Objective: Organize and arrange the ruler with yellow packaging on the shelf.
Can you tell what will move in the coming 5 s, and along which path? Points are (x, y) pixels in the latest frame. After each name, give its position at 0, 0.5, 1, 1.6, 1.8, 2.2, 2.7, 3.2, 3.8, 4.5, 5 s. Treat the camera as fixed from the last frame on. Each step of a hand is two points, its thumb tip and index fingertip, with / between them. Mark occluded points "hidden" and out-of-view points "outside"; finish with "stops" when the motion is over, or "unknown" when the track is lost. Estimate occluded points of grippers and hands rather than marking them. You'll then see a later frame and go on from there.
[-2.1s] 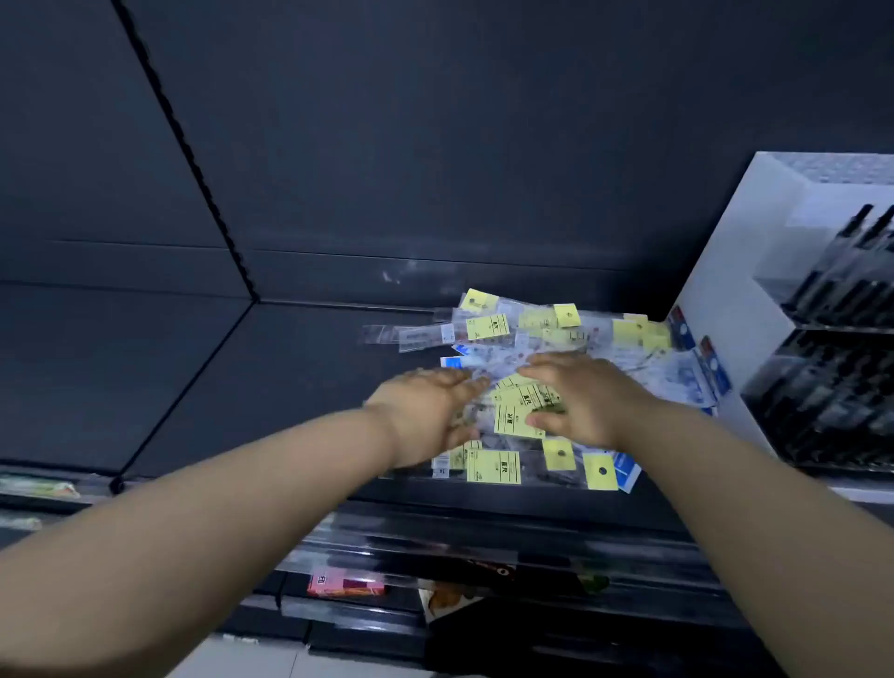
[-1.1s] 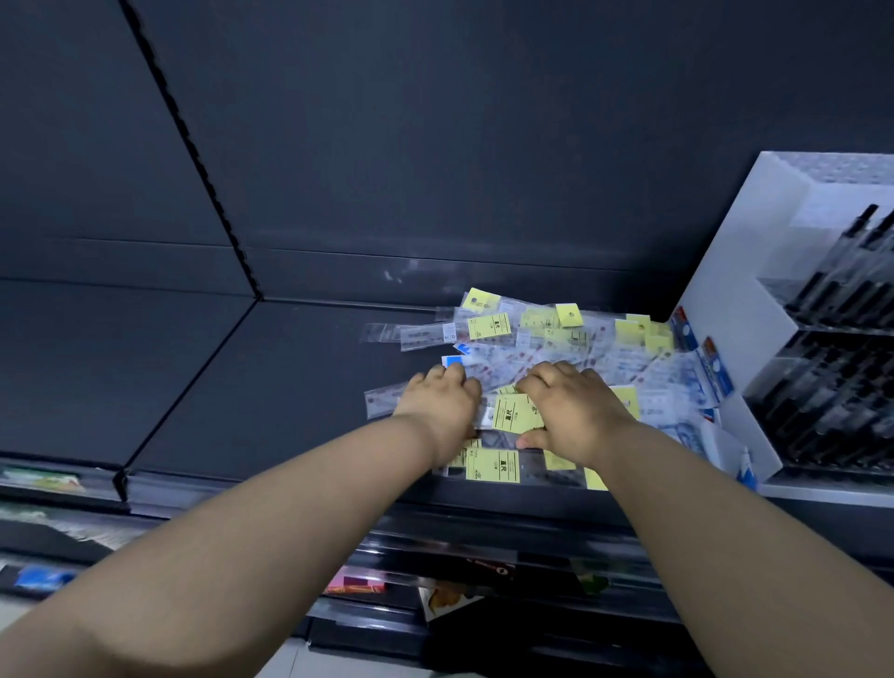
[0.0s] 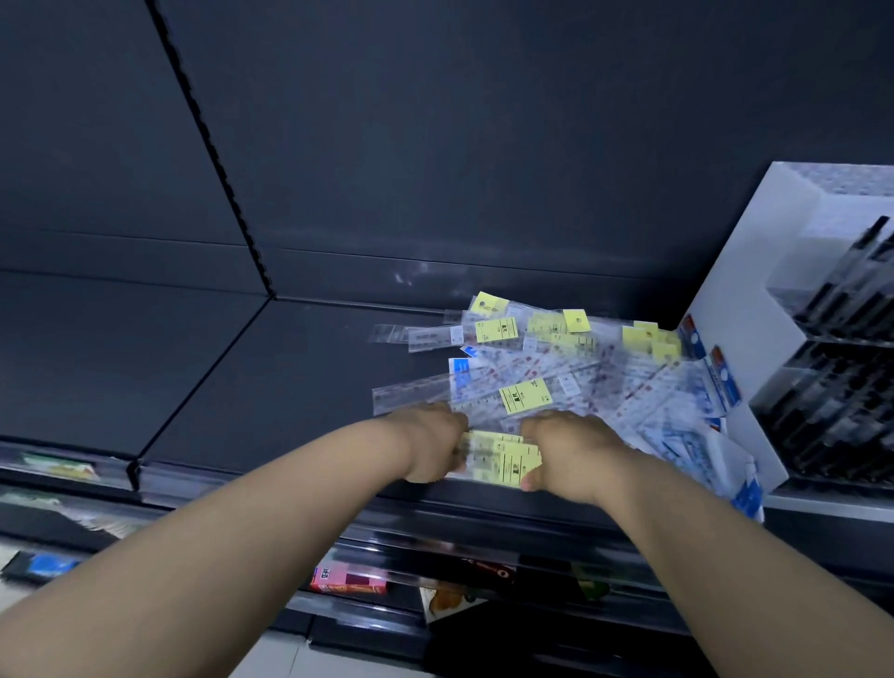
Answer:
bundle of yellow-label rulers: (496, 459) (493, 406) (484, 434) (464, 439) (469, 440) (469, 439) (417, 382) (432, 415) (321, 355) outside outside
clear ruler with yellow label: (524, 396) (524, 396) (524, 396) (510, 398) (508, 399) (497, 401) hidden hidden hidden hidden hidden
left hand: (462, 454)/(459, 436) (428, 389)/(463, 377) (432, 428)/(452, 415) (405, 424)/(436, 409) (420, 426)/(434, 414) (418, 426)/(440, 408) (357, 383)/(396, 356) (407, 409)/(421, 382) (280, 365)/(302, 320) outside outside
right hand: (521, 476)/(517, 422) (542, 411)/(524, 388) (568, 449)/(564, 422) (511, 413)/(502, 375) (499, 409)/(508, 393) (506, 396)/(488, 380) (438, 399)/(444, 355) (465, 416)/(446, 380) (373, 351)/(351, 333) outside outside

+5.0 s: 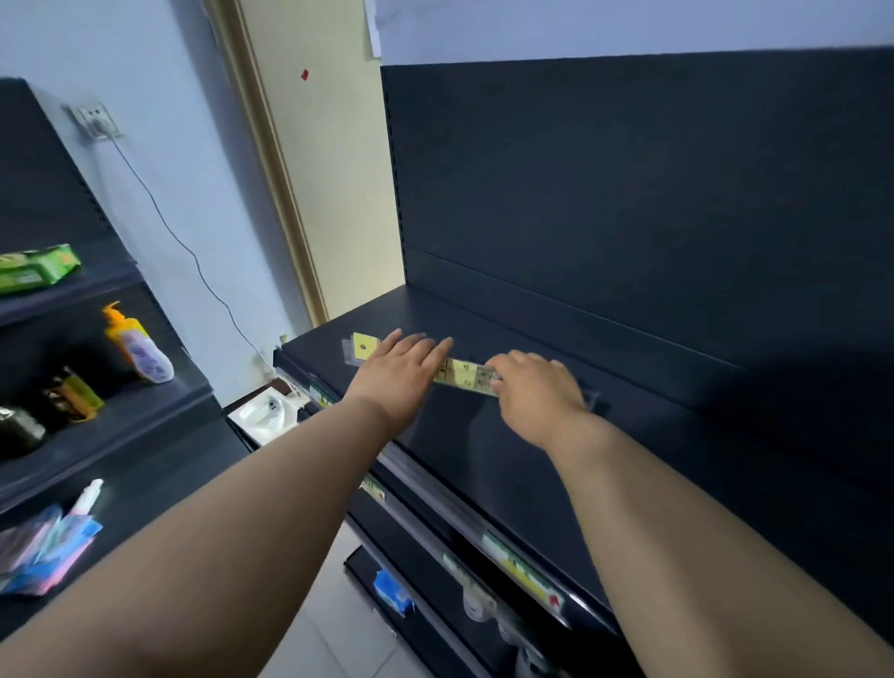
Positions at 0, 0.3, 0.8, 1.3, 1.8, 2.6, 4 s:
bundle of yellow-label rulers: (468, 375) (427, 334) (397, 313) (402, 322) (392, 316) hidden hidden
left hand: (427, 369)/(450, 321) (400, 330)/(415, 302) (385, 310)/(408, 297) (412, 321)/(430, 305) (499, 352)/(529, 324) outside unknown
right hand: (496, 374)/(487, 363) (459, 339)/(454, 331) (424, 322)/(426, 319) (413, 333)/(436, 317) (502, 354)/(541, 335) unknown

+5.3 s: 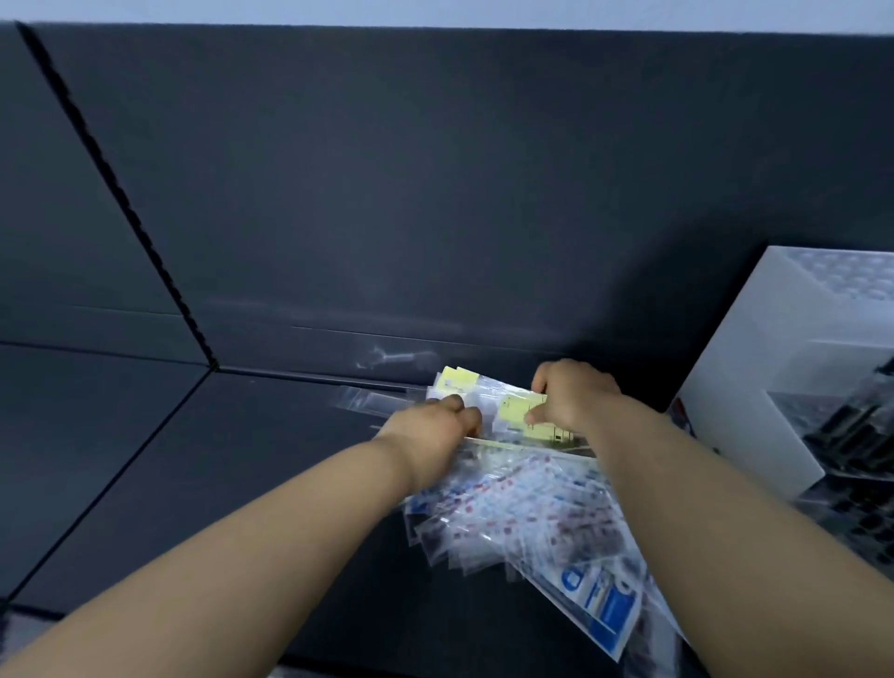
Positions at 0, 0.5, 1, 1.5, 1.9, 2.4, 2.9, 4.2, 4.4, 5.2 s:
bundle of yellow-label rulers: (503, 446) (514, 444) (519, 454) (511, 464) (514, 476) (492, 499) (500, 467) (519, 476) (515, 471) (532, 482)
clear ruler with yellow label: (534, 414) (535, 366) (530, 371) (526, 377) hidden hidden hidden hidden hidden hidden
pair of yellow-label rulers: hidden hidden hidden hidden hidden hidden hidden (562, 440) (559, 410) (536, 408)
left hand: (429, 439)/(475, 421) (458, 425)/(497, 407) (437, 438)/(484, 406) (461, 453)/(486, 420) (474, 450)/(493, 417) (460, 504)/(473, 457) (470, 450)/(476, 428) (459, 469)/(455, 389) (452, 470)/(456, 421) (472, 455)/(494, 441)
right hand: (526, 417)/(538, 391) (566, 355)/(549, 357) (559, 408)/(560, 399) (572, 382)/(560, 394) (542, 461)/(529, 434) (524, 521)/(529, 465) (547, 465)/(537, 447) (587, 445)/(601, 462) (583, 413)/(589, 381) (575, 403)/(576, 391)

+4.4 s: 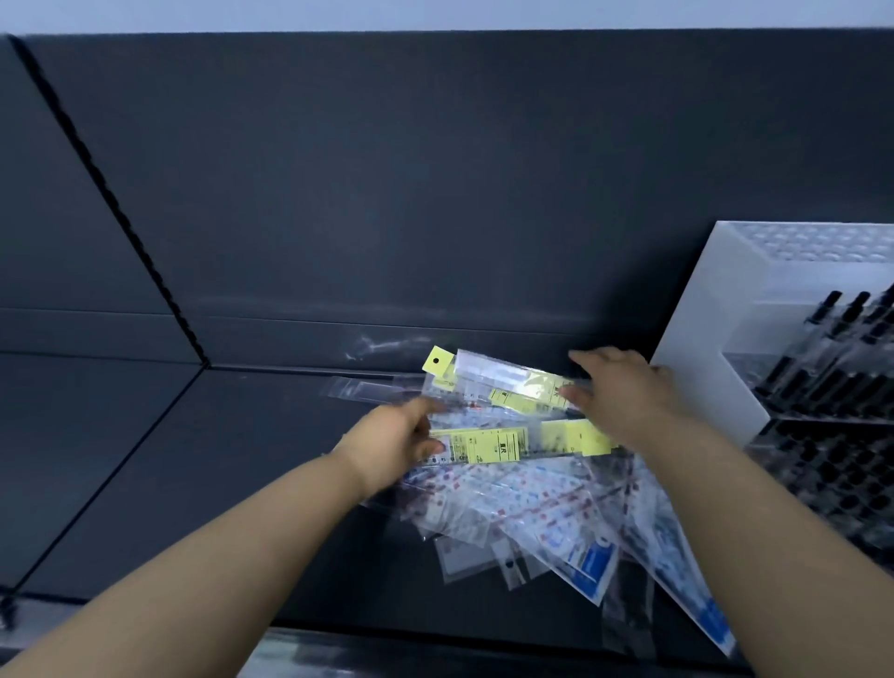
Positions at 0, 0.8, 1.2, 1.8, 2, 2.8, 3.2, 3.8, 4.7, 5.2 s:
bundle of yellow-label rulers: (500, 443) (515, 452) (522, 453) (503, 434) (509, 434) (513, 427) (512, 423) (503, 419) (20, 506) outside
pair of yellow-label rulers: (538, 384) (517, 385) (515, 350) hidden hidden hidden hidden hidden hidden hidden
left hand: (440, 445)/(443, 401) (458, 430)/(479, 417) (451, 452)/(468, 440) (449, 423)/(472, 389) (469, 449)/(472, 404) (440, 429)/(447, 369) (425, 434)/(431, 367) (451, 429)/(477, 387) outside outside
right hand: (560, 384)/(565, 356) (553, 378)/(554, 367) (557, 359)/(546, 358) (536, 423)/(510, 407) (536, 424)/(520, 410) (551, 435)/(523, 404) (546, 429)/(529, 403) (542, 421)/(512, 399) (20, 532)/outside outside

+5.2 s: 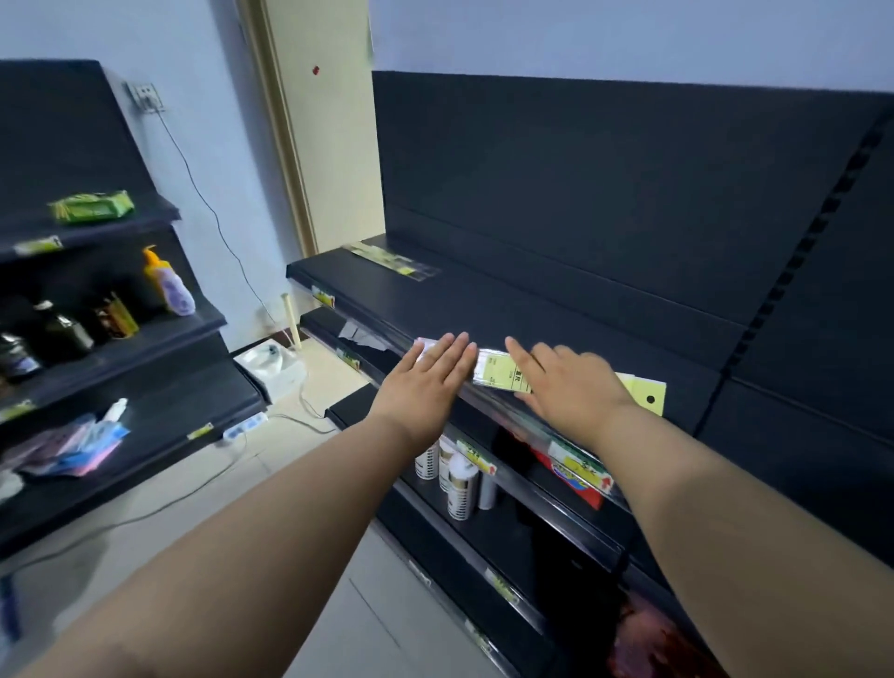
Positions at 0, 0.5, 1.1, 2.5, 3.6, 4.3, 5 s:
bundle of yellow-label rulers: (510, 372) (426, 291) (378, 258) hidden hidden hidden hidden
left hand: (442, 380)/(474, 332) (389, 292)/(404, 258) (348, 260)/(377, 237) (601, 402)/(645, 383) outside outside outside
right hand: (508, 382)/(503, 321) (423, 298)/(427, 269) (371, 262)/(379, 243) (588, 400)/(648, 406) outside outside outside

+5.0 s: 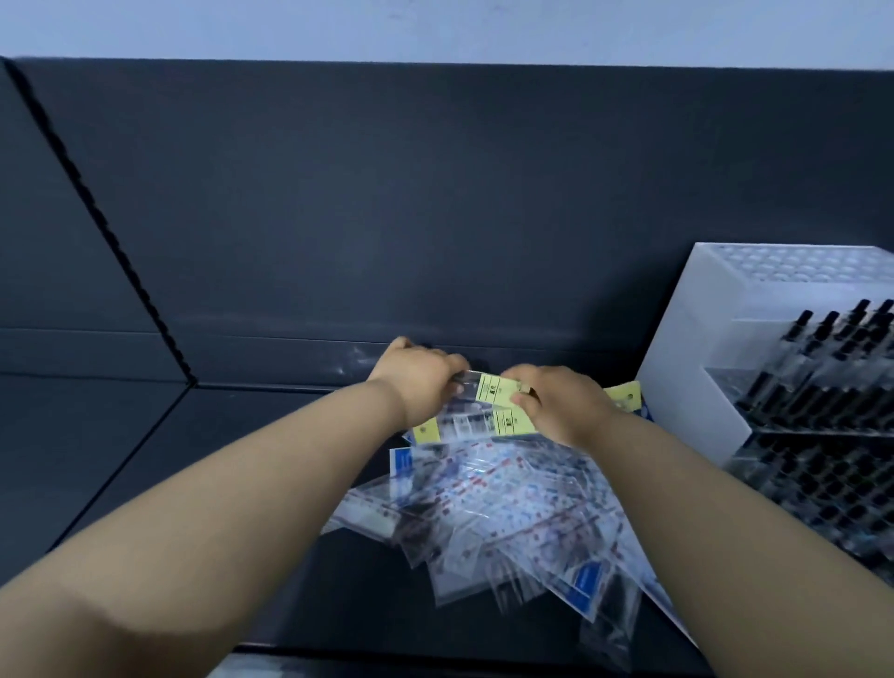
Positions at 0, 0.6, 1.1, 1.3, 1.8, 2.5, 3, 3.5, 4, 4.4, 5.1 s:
bundle of yellow-label rulers: (496, 391) (492, 441) (489, 449) (489, 450) (491, 448) (490, 446) (486, 454) (483, 446) stops
clear ruler with yellow label: hidden (512, 411) (510, 411) (507, 409) (515, 401) (510, 409) (493, 423) (509, 413) (508, 411) (512, 401) (505, 413)
left hand: (460, 372)/(464, 367) (436, 437)/(461, 409) (431, 447)/(454, 409) (433, 446)/(452, 416) (423, 448)/(451, 404) (417, 453)/(448, 404) (432, 450)/(449, 416) (421, 452)/(473, 408) (424, 447)/(474, 405) (415, 449)/(468, 407) (448, 445)/(465, 419)
right hand: (512, 388)/(501, 370) (514, 385)/(519, 401) (530, 420)/(523, 396) (514, 424)/(517, 407) (540, 391)/(528, 394) (537, 390)/(530, 390) (464, 418)/(484, 432) (529, 397)/(503, 406) (527, 423)/(534, 415) (526, 377)/(527, 388) (525, 393)/(519, 404)

